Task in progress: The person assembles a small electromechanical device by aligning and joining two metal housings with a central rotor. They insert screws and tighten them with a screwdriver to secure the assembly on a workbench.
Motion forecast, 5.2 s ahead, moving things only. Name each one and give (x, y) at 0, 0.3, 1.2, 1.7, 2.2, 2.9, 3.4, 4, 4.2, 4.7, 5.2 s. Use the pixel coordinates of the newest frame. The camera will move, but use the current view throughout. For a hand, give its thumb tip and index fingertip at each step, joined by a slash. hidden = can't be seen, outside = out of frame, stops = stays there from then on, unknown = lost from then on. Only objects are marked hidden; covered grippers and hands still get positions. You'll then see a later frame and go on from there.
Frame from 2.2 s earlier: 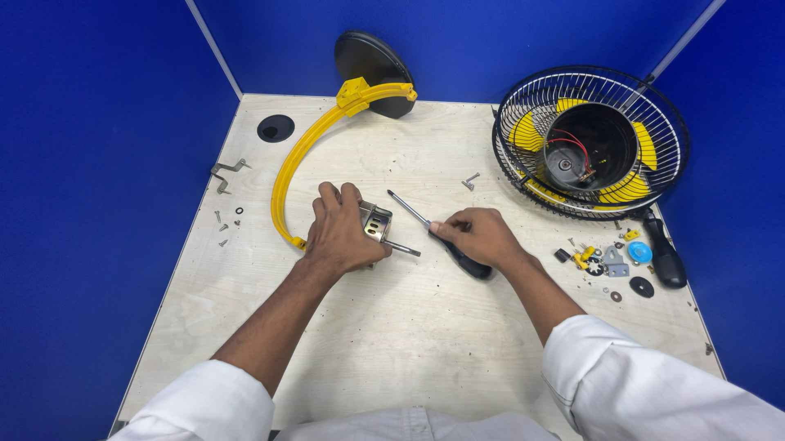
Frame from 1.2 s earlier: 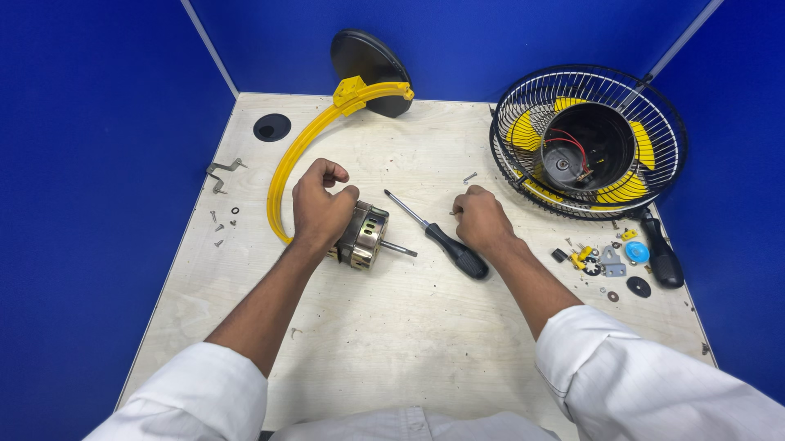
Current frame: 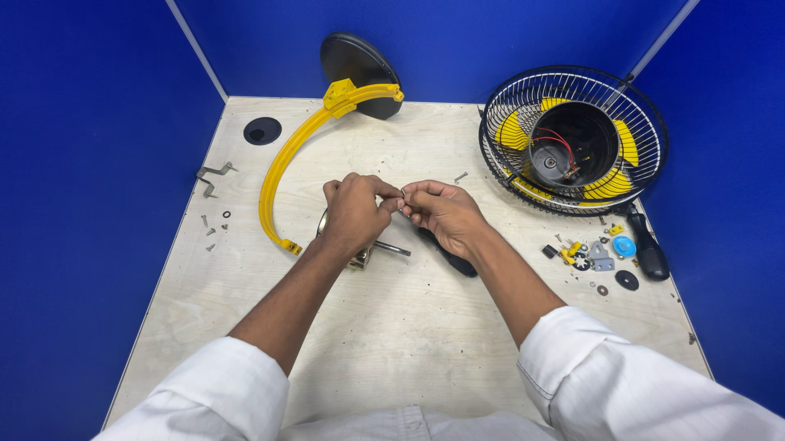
small silver screw: (402, 198) (385, 197) (364, 206) (360, 206) (359, 207) (358, 207) (358, 210) (357, 208) (357, 208) (358, 209) (363, 216)
left hand: (401, 206)/(400, 204) (382, 206)/(380, 203) (337, 203)/(333, 204) (341, 205)/(338, 205) (340, 206)/(338, 207) (339, 206)/(340, 206) (343, 205)/(347, 208) (342, 205)/(340, 207) (342, 205)/(341, 204) (347, 224)/(348, 212) (378, 256)/(346, 210)
right hand: (409, 196)/(404, 193) (392, 200)/(387, 193) (370, 210)/(366, 205) (372, 209)/(363, 200) (373, 210)/(359, 205) (371, 208)/(365, 206) (369, 212)/(367, 211) (367, 208)/(364, 208) (369, 210)/(371, 210) (370, 213)/(372, 214) (375, 216)/(374, 217)

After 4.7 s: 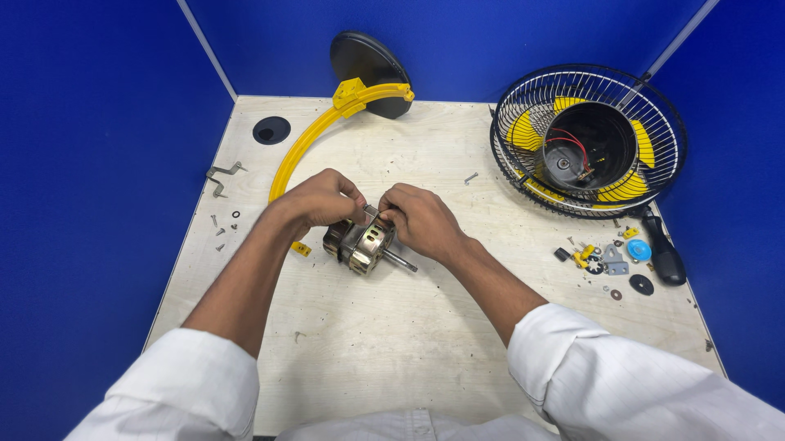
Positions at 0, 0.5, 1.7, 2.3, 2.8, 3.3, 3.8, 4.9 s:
metal fan motor with shaft: (359, 240) (365, 243) (346, 214) stops
black-handled Phillips screwdriver: hidden hidden (429, 244) (419, 239) (417, 236) (424, 236) (426, 228) (424, 229)
small silver screw: (372, 211) (376, 218) (368, 199) (363, 196) (359, 195) hidden hidden hidden
left hand: (359, 225)/(361, 213) (390, 258)/(359, 212) (367, 219)/(335, 187) stops
right hand: (383, 214)/(385, 216) (388, 218)/(387, 218) (444, 261)/(440, 246) (432, 255)/(429, 245) (435, 261)/(432, 241) (457, 242)/(449, 237) (467, 238)/(469, 235) (449, 252)/(459, 239)

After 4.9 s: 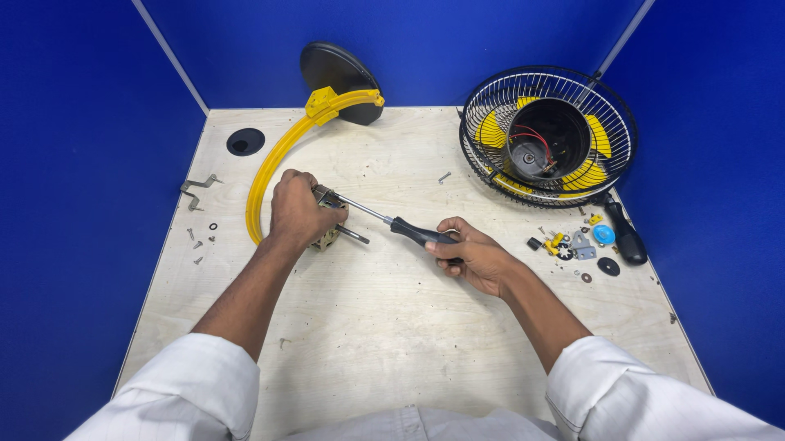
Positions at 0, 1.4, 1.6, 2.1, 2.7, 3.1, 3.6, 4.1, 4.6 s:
right hand: (425, 245)/(434, 232) (417, 250)/(420, 238) (415, 248)/(418, 233) (412, 243)/(412, 238) (404, 252)/(407, 233) (405, 247)/(404, 234) (402, 248)/(401, 233) (407, 243)/(403, 233) (407, 235)/(402, 230)

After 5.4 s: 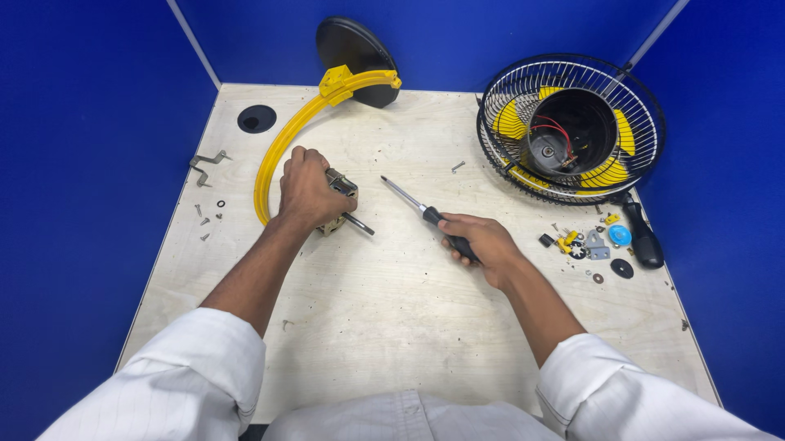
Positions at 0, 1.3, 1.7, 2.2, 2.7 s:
black-handled Phillips screwdriver: (430, 216) (402, 225) stops
right hand: (441, 226)/(436, 221) (409, 245)/(411, 232) (416, 233)/(411, 230) (407, 240)/(409, 216) (410, 242)/(410, 233)

